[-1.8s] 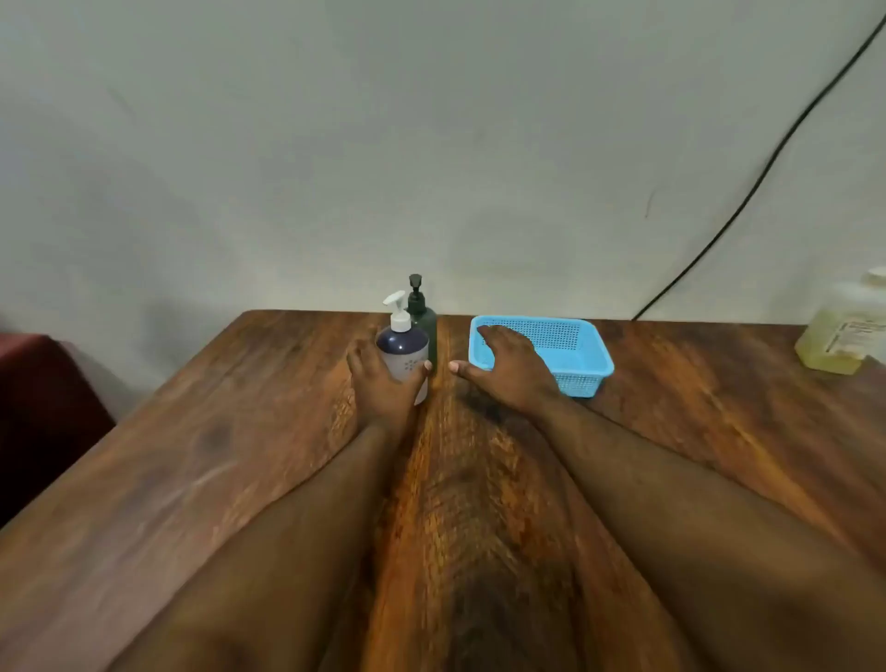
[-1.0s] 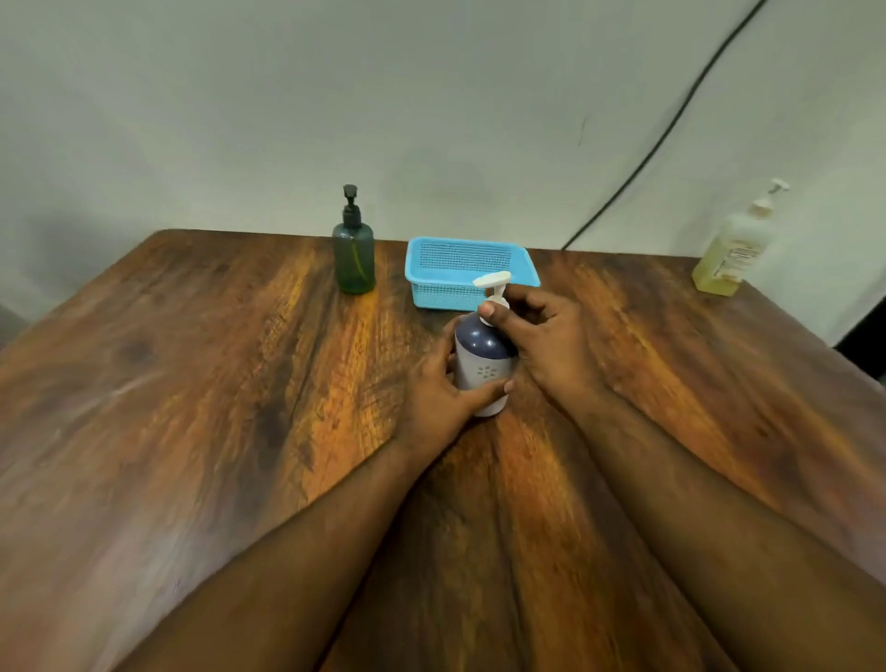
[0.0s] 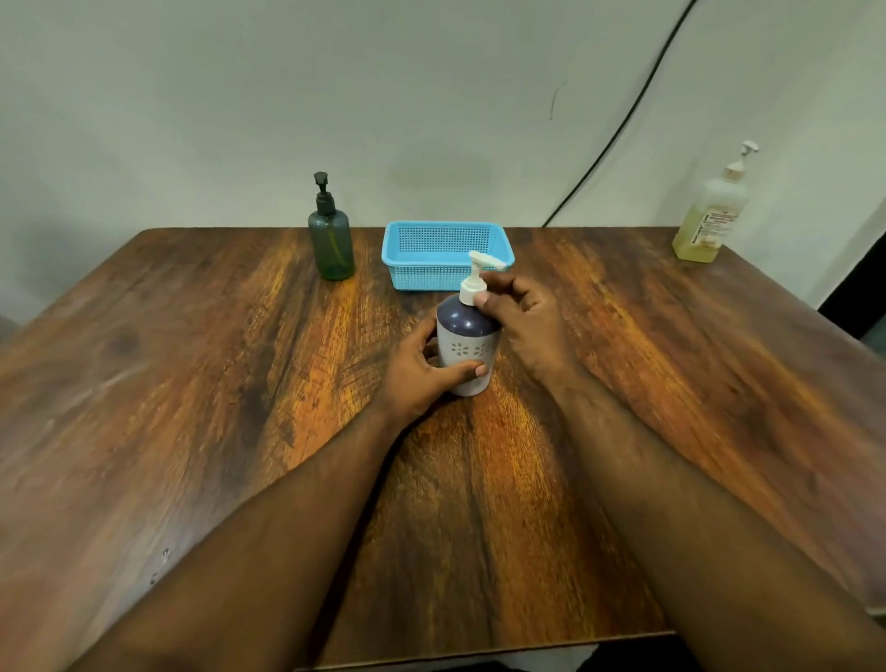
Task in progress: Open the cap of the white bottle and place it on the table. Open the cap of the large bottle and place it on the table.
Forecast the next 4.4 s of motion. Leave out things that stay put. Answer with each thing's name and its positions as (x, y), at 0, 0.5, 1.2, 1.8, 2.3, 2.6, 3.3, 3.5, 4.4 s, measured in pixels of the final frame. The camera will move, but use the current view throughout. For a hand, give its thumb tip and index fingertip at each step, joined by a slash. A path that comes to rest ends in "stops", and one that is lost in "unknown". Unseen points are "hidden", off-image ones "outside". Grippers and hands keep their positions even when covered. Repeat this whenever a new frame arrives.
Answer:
white bottle with purple top: (468, 346) (465, 347) (461, 345) (458, 336) (452, 332) stops
small white pump cap: (475, 284) (473, 284) (467, 279) (470, 258) (496, 194) (497, 195) (348, 340) (331, 369) hidden
left hand: (485, 370)/(457, 308) (483, 369)/(458, 307) (475, 367)/(439, 298) (472, 359)/(445, 296) (465, 358)/(433, 296) (462, 358)/(433, 299) (280, 344)/(276, 311) (291, 349)/(283, 328) (459, 258)/(456, 233)
right hand: (479, 297)/(480, 280) (473, 297)/(482, 273) (451, 296)/(474, 258) (467, 275)/(472, 243) (497, 206)/(506, 167) (496, 205)/(502, 166) (355, 343)/(333, 334) (340, 382)/(313, 374) (522, 262)/(513, 243)

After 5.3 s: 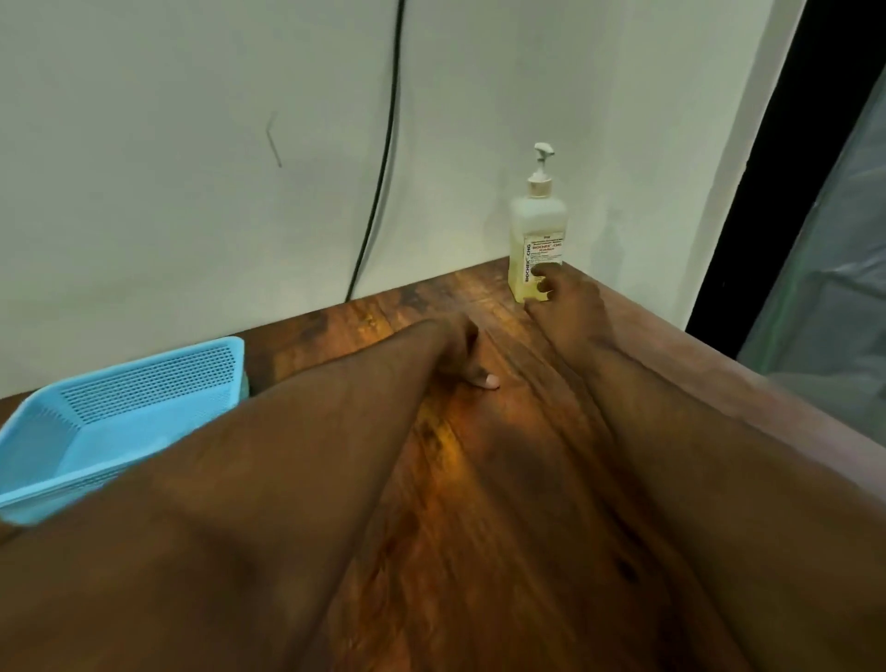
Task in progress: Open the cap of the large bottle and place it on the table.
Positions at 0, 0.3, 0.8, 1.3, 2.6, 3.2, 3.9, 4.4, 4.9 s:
large translucent rectangular bottle: (536, 247) (535, 248) (542, 254) (458, 464) (280, 623) (287, 609) stops
long white pump cap with cream collar: (540, 180) (536, 185) (551, 185) (447, 362) outside (45, 670) outside outside (43, 670)
left hand: (499, 384)/(473, 330) (494, 382)/(474, 329) (494, 380)/(472, 317) (428, 613)/(352, 435) outside/(224, 585) outside/(241, 587) outside/(230, 574) stops
right hand: (528, 303)/(533, 270) (514, 270)/(564, 249) (516, 269)/(557, 246) (439, 521)/(476, 414) (119, 610)/(173, 548) (130, 610)/(209, 518) (125, 631)/(179, 516) (156, 596)/(185, 526) (172, 599)/(185, 480)

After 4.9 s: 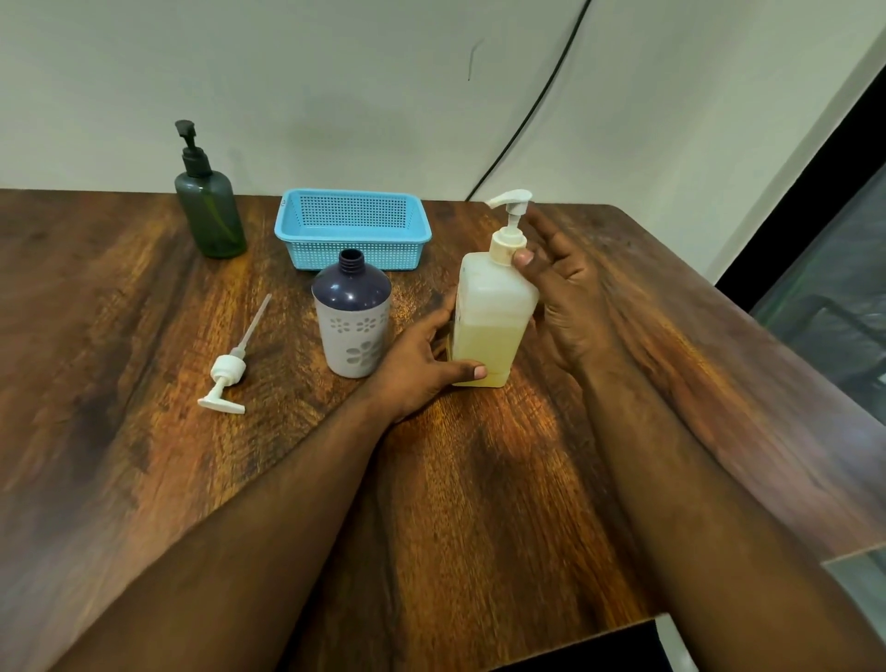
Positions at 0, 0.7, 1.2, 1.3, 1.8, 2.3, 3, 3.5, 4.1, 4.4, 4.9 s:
long white pump cap with cream collar: (508, 242) (507, 241) (523, 202) (528, 190) (560, 131) (571, 96) (587, 39) (675, 26) (737, 37) (614, 241) (548, 350)
right hand: (508, 257)/(518, 215) (499, 248)/(506, 196) (511, 222)/(516, 175) (518, 205)/(522, 162) (537, 154)/(551, 95) (551, 113)/(563, 57) (555, 75)/outside (608, 78)/outside (608, 116)/(681, 21) (578, 260)/(585, 206) (551, 364)/(526, 345)

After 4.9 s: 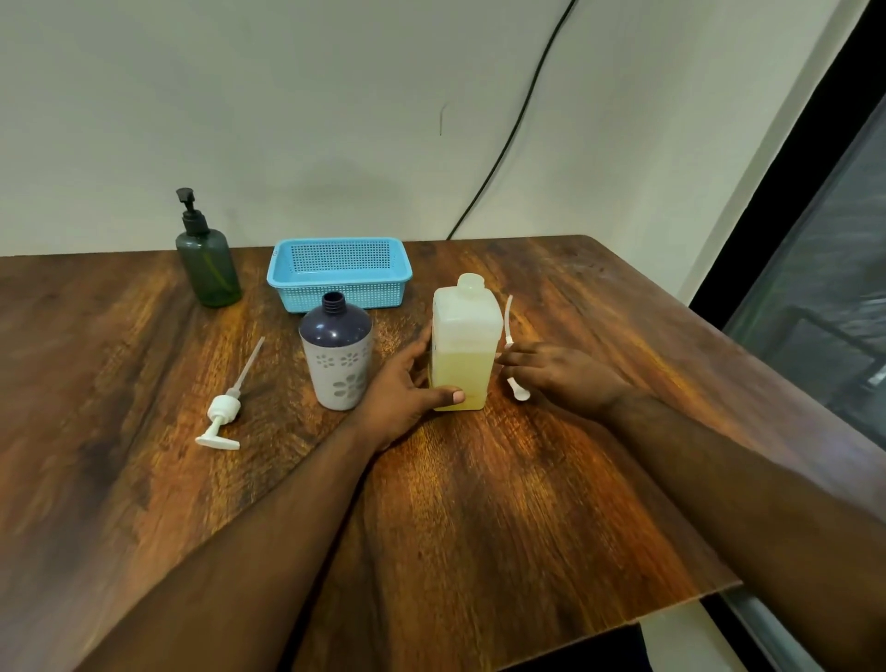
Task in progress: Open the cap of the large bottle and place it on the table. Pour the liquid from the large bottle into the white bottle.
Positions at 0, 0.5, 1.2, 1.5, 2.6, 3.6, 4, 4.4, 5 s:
large translucent rectangular bottle: (464, 346) (464, 344) (463, 344) (459, 345) (410, 294) (397, 289) stops
left hand: (460, 401)/(437, 332) (462, 401)/(437, 328) (460, 393)/(426, 321) (374, 367)/(379, 362) (358, 363)/(314, 297) stops
right hand: (528, 385)/(503, 369) (531, 363)/(502, 346) (449, 364)/(467, 317) (418, 367)/(466, 309) (418, 333)/(405, 248) (405, 323)/(375, 232) stops

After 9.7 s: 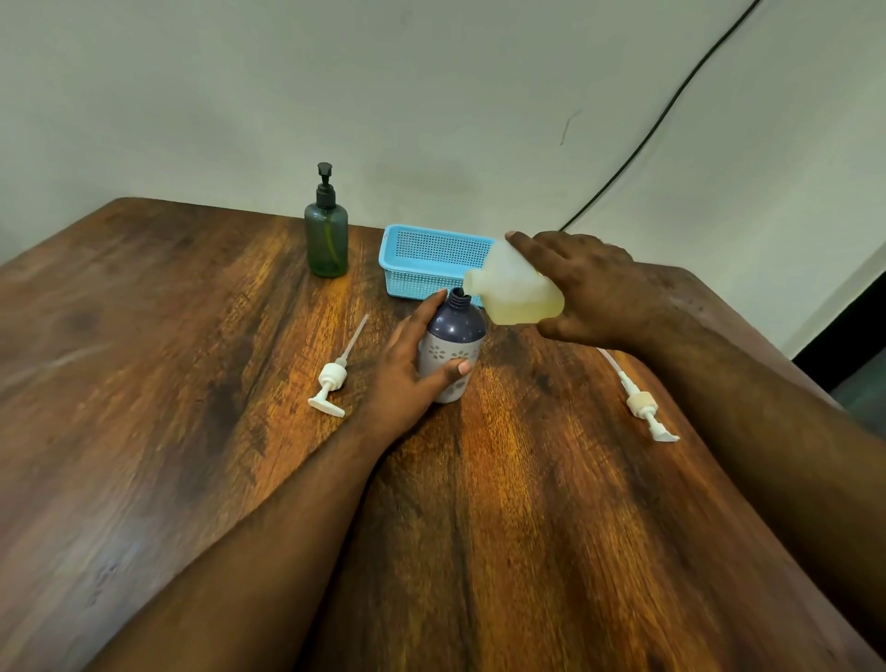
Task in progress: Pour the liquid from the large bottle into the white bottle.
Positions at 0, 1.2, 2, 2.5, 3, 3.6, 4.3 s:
large translucent rectangular bottle: (523, 285) (522, 284) (523, 284) (524, 285) (525, 302) (527, 339) (525, 335)
left hand: (471, 361)/(442, 286) (468, 363)/(441, 289) (469, 361)/(442, 289) (468, 362)/(441, 289) (471, 364)/(442, 288) (472, 365)/(443, 289) (448, 346)/(408, 281)
right hand: (531, 327)/(516, 230) (531, 326)/(512, 230) (531, 326)/(513, 230) (528, 327)/(514, 229) (521, 343)/(527, 253) (490, 359)/(540, 302) (494, 401)/(551, 354)

